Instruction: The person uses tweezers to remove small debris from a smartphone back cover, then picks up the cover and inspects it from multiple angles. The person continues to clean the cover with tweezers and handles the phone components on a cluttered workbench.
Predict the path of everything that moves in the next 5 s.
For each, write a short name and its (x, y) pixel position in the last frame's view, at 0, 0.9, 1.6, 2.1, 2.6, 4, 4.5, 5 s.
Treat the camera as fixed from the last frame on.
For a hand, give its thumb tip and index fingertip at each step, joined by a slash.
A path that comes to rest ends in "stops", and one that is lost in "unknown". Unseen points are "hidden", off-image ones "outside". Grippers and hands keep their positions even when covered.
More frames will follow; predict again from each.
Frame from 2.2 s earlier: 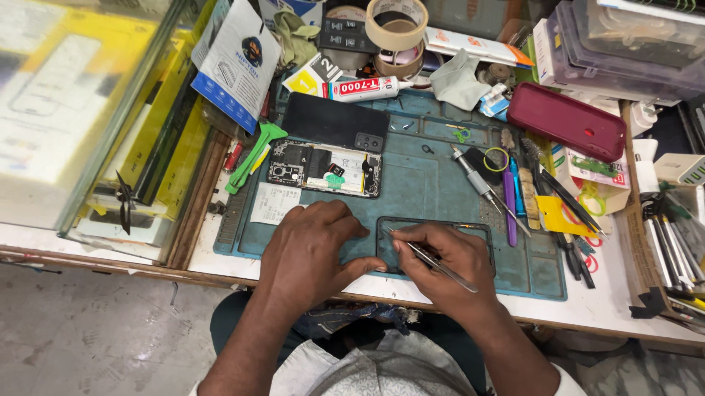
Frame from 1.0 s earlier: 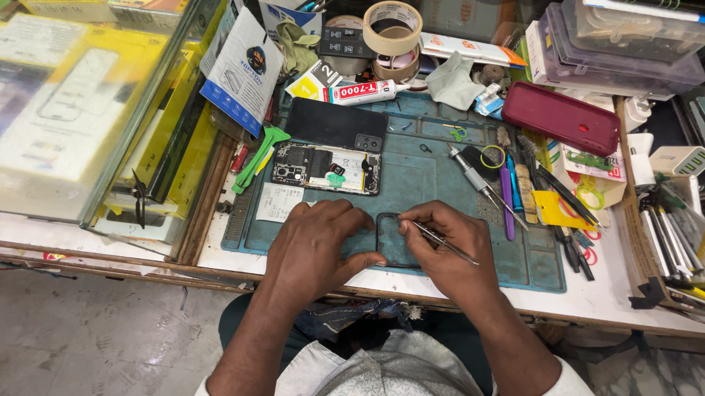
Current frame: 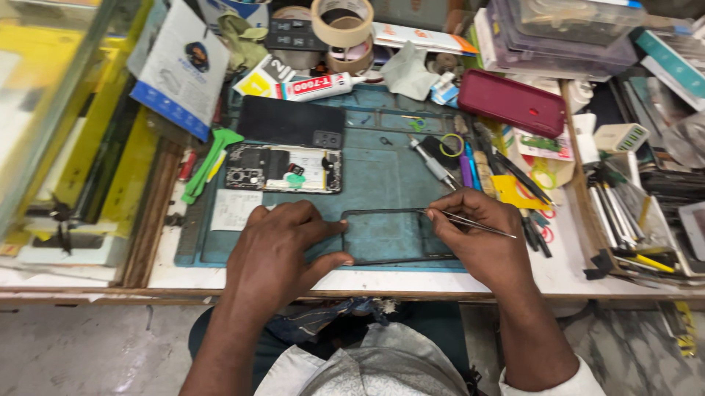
metal tweezers: (474, 223) (431, 224) (452, 203) (451, 206) (510, 213) (515, 258) (527, 256) (476, 264)
right hand: (431, 216)/(433, 210) (391, 217)/(393, 212) (408, 207)/(408, 202) (412, 208)/(413, 205) (465, 211)/(468, 210) (469, 245)/(474, 242) (476, 262)/(480, 257) (430, 269)/(431, 262)

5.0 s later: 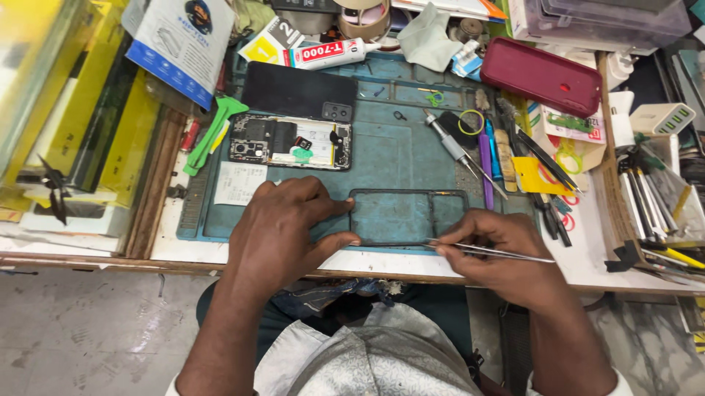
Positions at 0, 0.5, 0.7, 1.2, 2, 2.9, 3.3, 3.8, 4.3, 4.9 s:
metal tweezers: (493, 252) (428, 253) (419, 254) (420, 258) (468, 223) (379, 150) (353, 106) (347, 71) (483, 108) (479, 206)
black hollow phone frame: (408, 218) (409, 219) (409, 218) (408, 217) (404, 217) (290, 142) stops
black phone back cover: (300, 92) (300, 92) (300, 92) (300, 92) (300, 92) (300, 92) (300, 92) (288, 81) (353, 103) (370, 186)
left hand: (356, 243)/(347, 207) (348, 235)/(345, 209) (343, 232)/(345, 207) (340, 229)/(344, 207) (344, 229)/(332, 205) (276, 184)/(273, 196) (277, 185)/(274, 199) (289, 185)/(281, 196) (293, 188)/(286, 179) (300, 191)/(292, 172)
right hand: (444, 254)/(445, 247) (381, 255)/(386, 247) (372, 255)/(379, 248) (368, 247)/(374, 238) (429, 252)/(426, 197) (348, 179)/(353, 130) (320, 135)/(329, 93) (334, 97)/(334, 64) (416, 106)/(435, 90) (426, 199)/(445, 187)

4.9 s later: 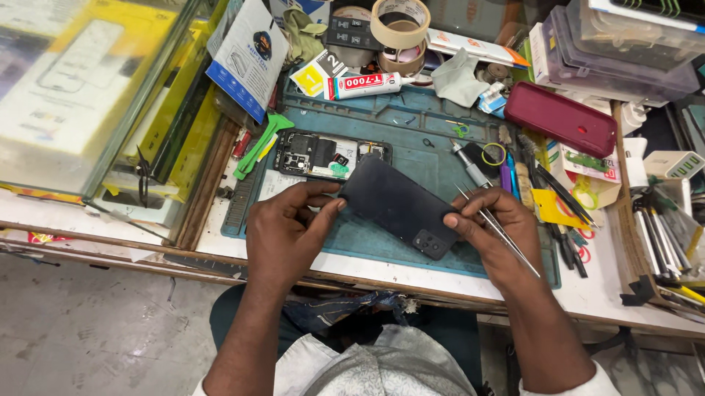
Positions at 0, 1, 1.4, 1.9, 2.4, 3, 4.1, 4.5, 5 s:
metal tweezers: (500, 232) (493, 241) (483, 241) (460, 243) (482, 256) (497, 258) (504, 259) stops
black phone back cover: (400, 206) (400, 218) (401, 223) (398, 222) (401, 224) (403, 225) (410, 228) stops
left hand: (339, 203)/(334, 186) (352, 218)/(346, 184) (363, 227)/(342, 210) (360, 226)/(341, 209) (360, 228)/(341, 209) (362, 227)/(342, 210) (354, 225)/(345, 218) stops
right hand: (450, 223)/(469, 213) (451, 230)/(464, 222) (439, 238)/(455, 218) (431, 267)/(442, 226) (462, 260)/(464, 234) (464, 243)/(482, 235) (475, 239)/(487, 234) stops

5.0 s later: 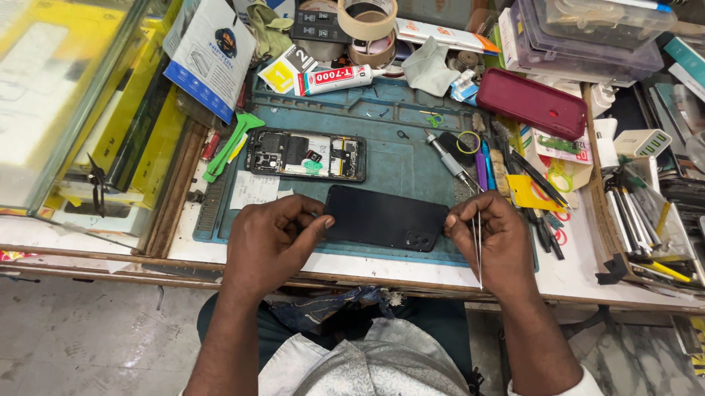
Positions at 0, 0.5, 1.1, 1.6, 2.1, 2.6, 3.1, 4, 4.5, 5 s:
metal tweezers: (478, 241) (469, 234) (482, 209) stops
black hollow phone frame: (306, 155) (306, 155) (306, 155) (306, 155) (314, 157) (335, 106) (309, 119) (337, 171) (367, 186) (377, 206)
black phone back cover: (386, 219) (368, 196) (362, 194) (441, 206) (500, 306) (450, 356) (486, 286) (449, 250) (436, 252) (426, 235)
left hand: (327, 221)/(319, 213) (309, 207)/(308, 205) (301, 206)/(300, 205) (333, 203)/(332, 193) (318, 194)/(323, 132) (342, 162)/(323, 96) (299, 118)/(319, 134) (280, 166)/(325, 200) (304, 175)/(351, 222) (345, 211)/(369, 164)
right hand: (450, 225)/(464, 217) (450, 226)/(463, 206) (464, 226)/(460, 194) (489, 224)/(484, 209) (530, 257)/(512, 255) (468, 360)/(418, 344) (549, 257)/(453, 217) (445, 279)/(442, 184) (416, 283)/(433, 188) (393, 284)/(435, 182)

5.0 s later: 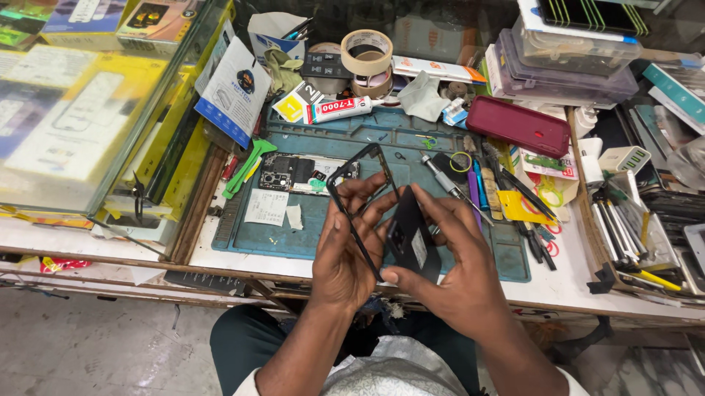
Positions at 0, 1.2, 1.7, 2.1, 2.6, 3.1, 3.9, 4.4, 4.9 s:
black hollow phone frame: (368, 211) (387, 226) (390, 233) (386, 243) (385, 267) (398, 281) (373, 257) (383, 253) (376, 248)
black phone back cover: (412, 236) (389, 226) (392, 233) (387, 243) (385, 266) (398, 281) (371, 257) (382, 254) (377, 248)
left hand: (339, 214)/(362, 177) (346, 225)/(373, 175) (353, 223)/(368, 196) (353, 224)/(367, 213) (360, 238)/(373, 230) (366, 248)/(379, 244) (313, 220)/(325, 214) (329, 217)/(339, 204) (333, 207)/(346, 200)
right hand: (385, 281)/(418, 189) (358, 270)/(398, 184) (367, 271)/(404, 192) (364, 281)/(395, 204) (387, 262)/(389, 224) (394, 264)/(395, 248) (433, 277)/(429, 262) (442, 264)/(438, 228) (424, 290)/(407, 271)

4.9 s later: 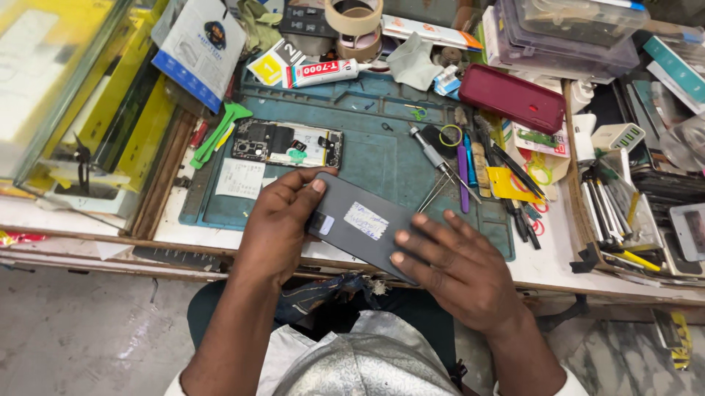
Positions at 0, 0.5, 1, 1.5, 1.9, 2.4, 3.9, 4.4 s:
black hollow phone frame: (368, 228) (373, 233) (376, 241) (363, 235) (351, 230) (348, 230) (360, 233) (351, 235)
black phone back cover: (368, 228) (373, 230) (375, 236) (363, 230) (351, 225) (348, 227) (359, 231) (351, 233)
left hand: (321, 182)/(336, 174) (311, 220)/(342, 195) (338, 241)/(339, 210) (329, 236)/(326, 210) (330, 253)/(316, 213) (333, 258)/(317, 215) (337, 271)/(320, 217) (313, 250)/(300, 199)
right hand: (417, 273)/(400, 253) (434, 258)/(416, 247) (421, 285)/(423, 255) (398, 275)/(403, 243) (381, 258)/(383, 243) (360, 254)/(361, 241) (371, 282)/(361, 219) (370, 281)/(364, 221)

